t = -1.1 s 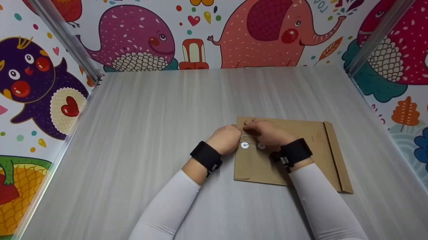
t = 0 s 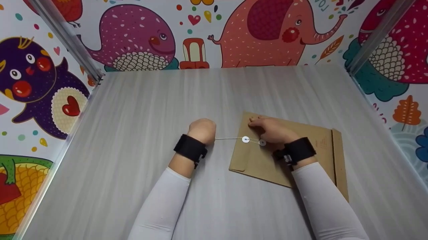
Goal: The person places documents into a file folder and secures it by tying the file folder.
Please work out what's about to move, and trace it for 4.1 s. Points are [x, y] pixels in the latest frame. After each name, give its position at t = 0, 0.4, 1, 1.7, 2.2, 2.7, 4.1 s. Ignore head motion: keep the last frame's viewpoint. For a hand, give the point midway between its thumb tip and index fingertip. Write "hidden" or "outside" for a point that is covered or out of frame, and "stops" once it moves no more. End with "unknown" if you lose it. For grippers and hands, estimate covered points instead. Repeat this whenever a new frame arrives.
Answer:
brown string-tie file folder: [289, 155] [294, 153] [294, 154] [292, 148] [286, 144] [271, 133] [278, 139]
right hand: [256, 134] [262, 132] [261, 133] [255, 129] [259, 141] [251, 150] [264, 143]

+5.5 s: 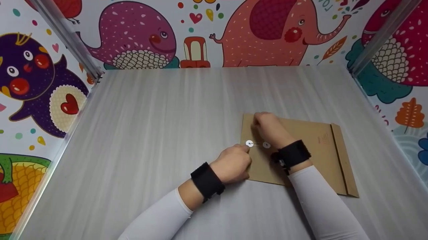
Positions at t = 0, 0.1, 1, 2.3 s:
brown string-tie file folder: [296, 153] [298, 154] [277, 138] [248, 136]
left hand: [245, 175] [246, 177] [229, 161] [208, 153]
right hand: [256, 127] [253, 129] [270, 126] [281, 140]

